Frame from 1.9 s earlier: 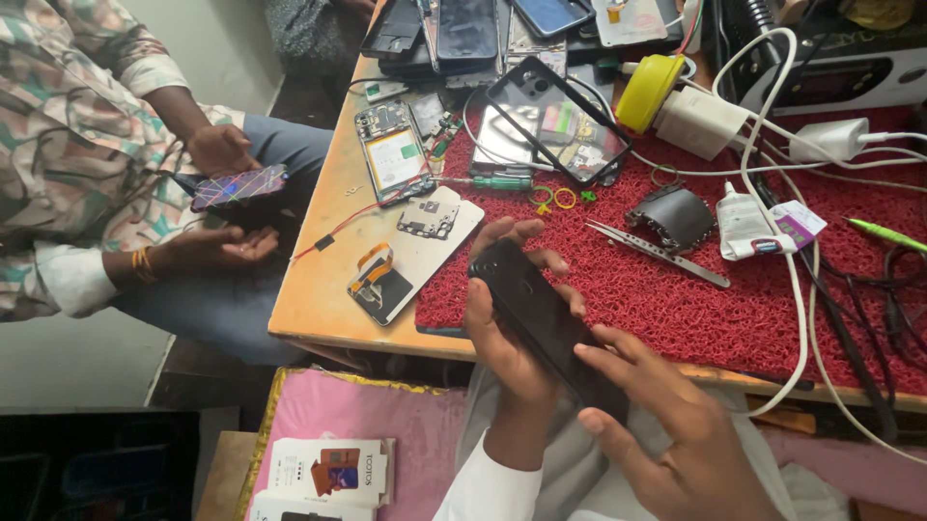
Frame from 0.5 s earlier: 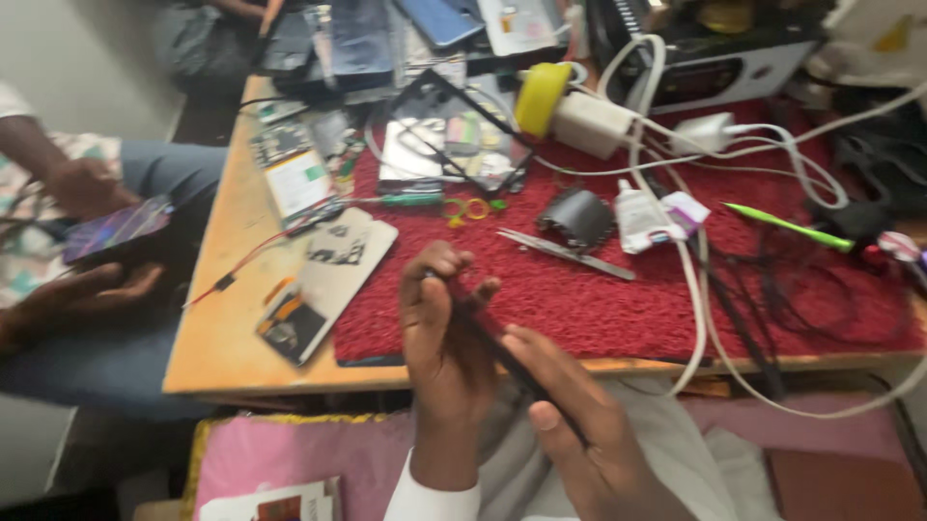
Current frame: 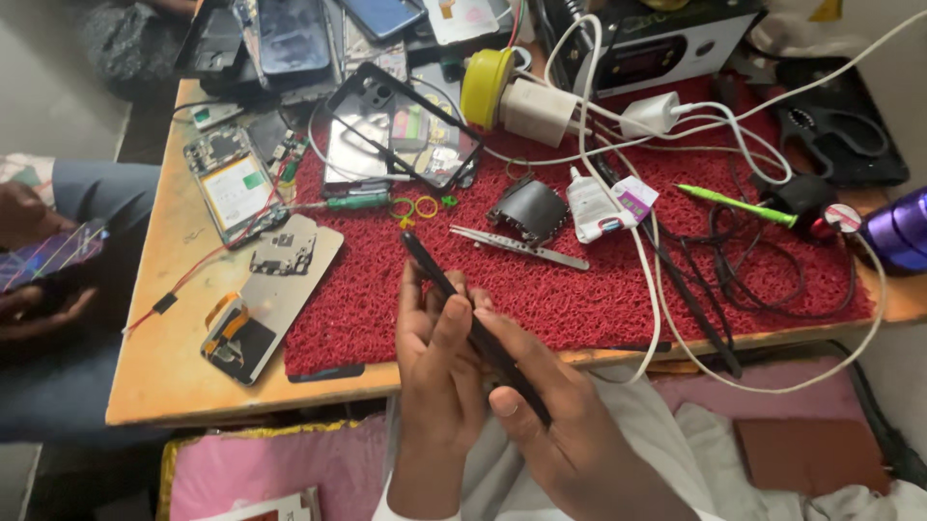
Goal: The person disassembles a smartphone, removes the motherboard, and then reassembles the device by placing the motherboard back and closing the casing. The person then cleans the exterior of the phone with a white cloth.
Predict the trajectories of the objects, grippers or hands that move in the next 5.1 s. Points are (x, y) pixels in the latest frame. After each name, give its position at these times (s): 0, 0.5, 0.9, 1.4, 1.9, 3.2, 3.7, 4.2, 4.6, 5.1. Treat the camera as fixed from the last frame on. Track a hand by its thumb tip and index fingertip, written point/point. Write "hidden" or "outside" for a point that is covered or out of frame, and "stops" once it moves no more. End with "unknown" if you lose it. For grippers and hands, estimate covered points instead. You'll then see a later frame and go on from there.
black smartphone: (477, 330) (401, 314) (427, 315) (411, 314) (418, 312) stops
left hand: (456, 304)/(425, 249) (359, 293)/(367, 233) (397, 293)/(388, 247) (373, 297)/(382, 232) (380, 298)/(384, 232) (386, 294)/(395, 229) stops
right hand: (497, 395)/(489, 316) (654, 342)/(657, 326) (619, 340)/(616, 329) (708, 320)/(709, 300) (584, 199)/(562, 179) (757, 196)/(766, 176) (789, 163)/(778, 159) (817, 151)/(805, 143) (908, 122)/(904, 117) (884, 154)/(877, 145)

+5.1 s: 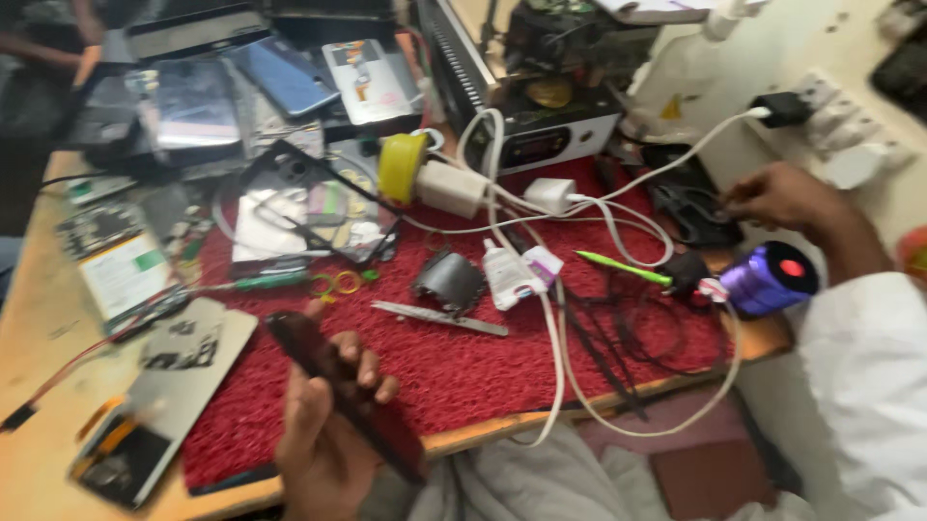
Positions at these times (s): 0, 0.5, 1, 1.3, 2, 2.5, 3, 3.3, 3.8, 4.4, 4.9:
black smartphone: (349, 397) (360, 405) stops
left hand: (311, 385)/(319, 309) (325, 392)/(320, 315) stops
right hand: (730, 216)/(725, 208) (652, 225)/(641, 203) (473, 276)/(452, 254) (455, 262)/(440, 248) (464, 260)/(449, 248) (489, 261)/(476, 250) (477, 296)/(480, 268) (447, 292)/(458, 264) (465, 334)/(467, 325) (466, 276)/(466, 258) (450, 287)/(447, 265)

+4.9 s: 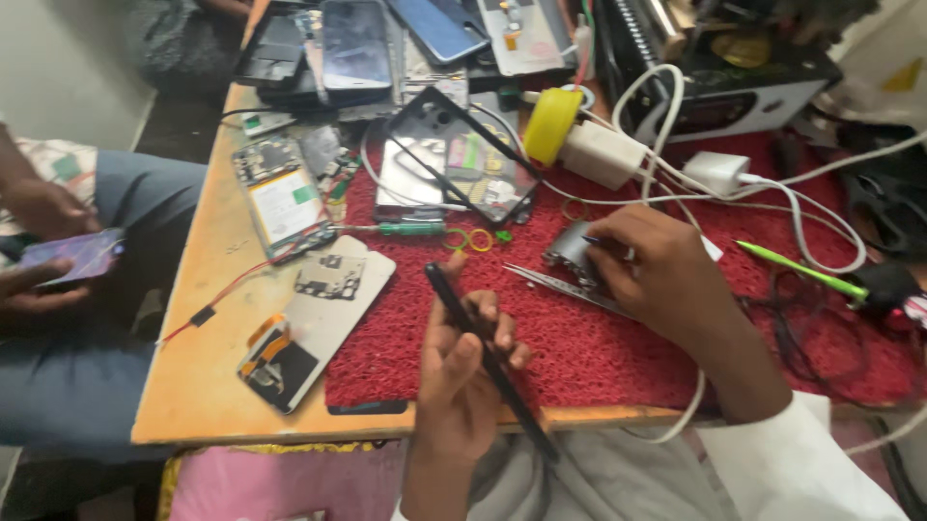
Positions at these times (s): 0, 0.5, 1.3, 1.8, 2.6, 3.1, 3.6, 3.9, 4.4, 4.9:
black smartphone: (491, 360) (494, 357) (455, 372) (487, 340) (482, 361) (487, 360) (488, 357) (491, 357) (500, 350) (502, 353)
small flat metal pry tool: hidden hidden hidden hidden (689, 271) (686, 271) (684, 270) (661, 281) (620, 298) (597, 348)
white glue tube: (647, 259) (647, 259) (647, 259) (647, 259) (671, 249) (746, 274) stops
left hand: (468, 343)/(458, 262) (467, 338)/(470, 259) (428, 320)/(461, 271) (457, 321)/(476, 261) (453, 339)/(450, 262) (463, 335)/(456, 257) (463, 337)/(456, 260) (466, 339)/(456, 263) (476, 328)/(456, 260) (482, 326)/(460, 259)
right hand: (590, 258)/(591, 233) outside/(924, 450) outside outside (711, 264)/(716, 247) (774, 267)/(768, 239) (670, 289)/(662, 264) (669, 276)/(671, 261) (641, 324)/(621, 306) (572, 421)/(569, 340)

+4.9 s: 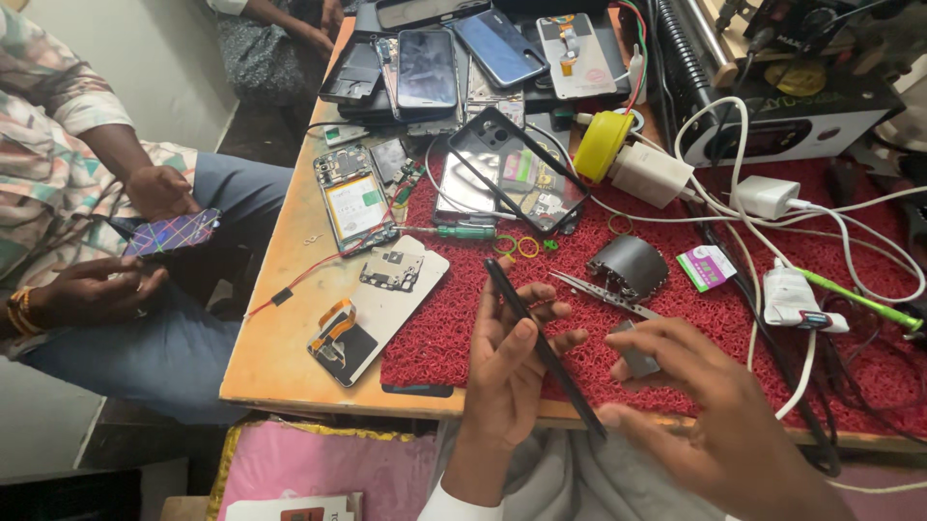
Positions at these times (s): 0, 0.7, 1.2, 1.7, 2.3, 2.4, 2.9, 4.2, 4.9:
black smartphone: (543, 349) (550, 342) (549, 328) (567, 327) (565, 320) (571, 325) (564, 330) (589, 327) (593, 329)
small flat metal pry tool: (634, 352) (635, 347) (645, 336) (661, 328) (656, 322) (664, 323) (636, 326) (608, 294) (618, 305)
left hand: (527, 320)/(509, 262) (524, 321)/(519, 269) (498, 322)/(516, 278) (547, 310)/(518, 257) (527, 299)/(516, 250) (492, 307)/(499, 249) (514, 296)/(508, 231) (598, 322)/(538, 242) (609, 335)/(556, 247)
right hand: (605, 417)/(607, 342) (617, 396)/(608, 337) (636, 367)/(623, 322) (617, 381)/(650, 312) (628, 368)/(638, 305) (640, 362)/(642, 302) (625, 361)/(625, 309) (613, 311)/(612, 270) (639, 318)/(626, 288)

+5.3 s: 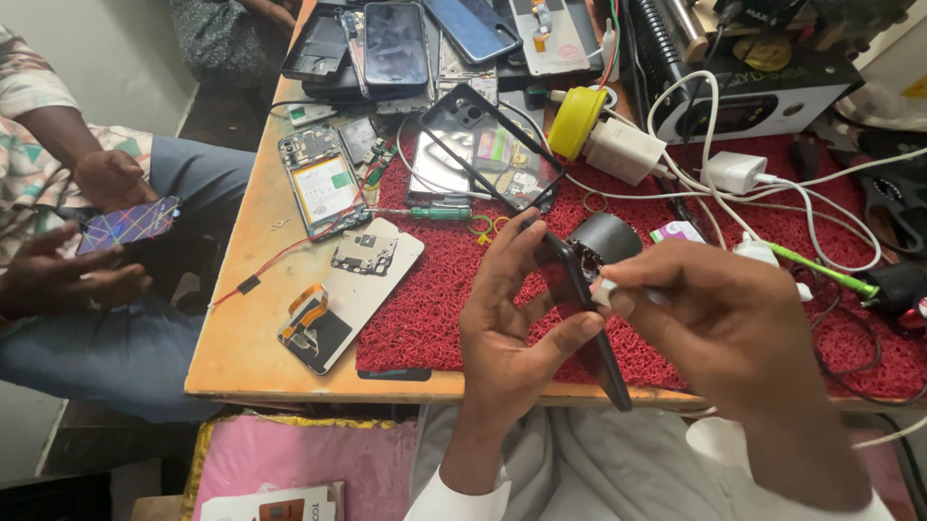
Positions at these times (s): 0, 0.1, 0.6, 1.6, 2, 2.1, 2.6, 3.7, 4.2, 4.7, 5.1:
black smartphone: (579, 308) (583, 311) (587, 310) (593, 317) (592, 316) (592, 317) (594, 319) (605, 317) (617, 318) (622, 326) (627, 325)
small flat metal pry tool: (605, 291) (605, 297) (608, 298) (613, 310) (618, 317) (618, 313) (614, 309) (632, 324) (640, 334) (644, 340) (656, 334)
left hand: (598, 321)/(543, 227) (600, 323)/(545, 228) (603, 326)/(553, 230) (601, 331)/(551, 229) (597, 331)/(545, 230) (598, 332)/(546, 231) (602, 337)/(554, 232) (619, 345)/(578, 235) (627, 354)/(590, 240) (633, 361)/(603, 250) (642, 361)/(614, 246)
right hand: (622, 304)/(614, 278) (624, 313)/(620, 290) (629, 324)/(620, 298) (634, 322)/(625, 297) (634, 332)/(635, 300) (632, 330)/(636, 294) (634, 324)/(623, 295) (647, 337)/(644, 314) (655, 347)/(656, 323) (667, 356)/(659, 326) (684, 346)/(664, 321)

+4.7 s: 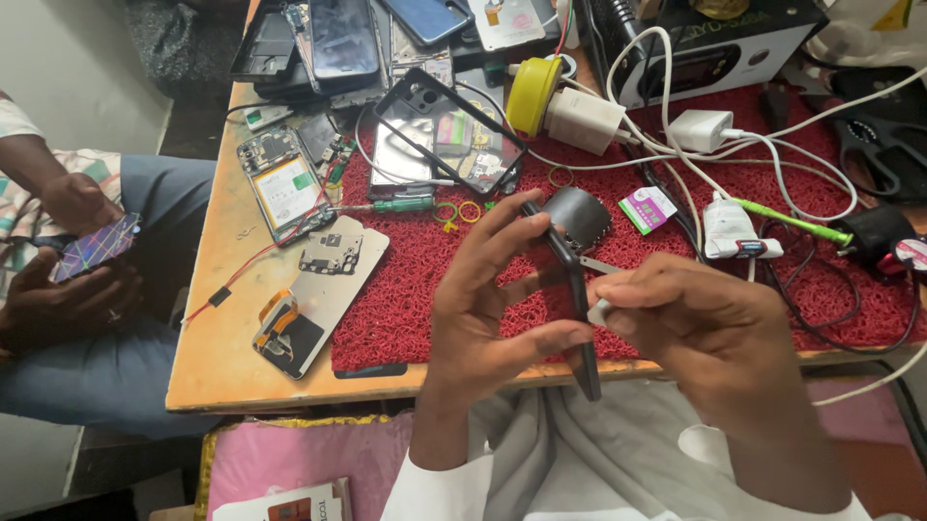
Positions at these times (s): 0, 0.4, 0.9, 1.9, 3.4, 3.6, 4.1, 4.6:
black smartphone: (568, 300) (572, 298) (574, 297) (571, 295) (680, 288) (679, 290) (681, 292) (689, 293)
small flat metal pry tool: (598, 311) (607, 304) (603, 301) (608, 299) (714, 288) (714, 290) (715, 302) (725, 310)
left hand: (584, 334)/(542, 223) (591, 333)/(552, 218) (590, 326)/(543, 218) (593, 325)/(549, 218) (687, 313)/(646, 201) (690, 315)/(649, 202) (697, 325)/(659, 212) (705, 328)/(671, 216)
right hand: (623, 325)/(611, 296) (636, 313)/(613, 290) (620, 309)/(610, 282) (619, 306)/(616, 286) (725, 294)/(731, 279) (725, 296)/(732, 284) (723, 308)/(724, 292) (728, 321)/(730, 308)

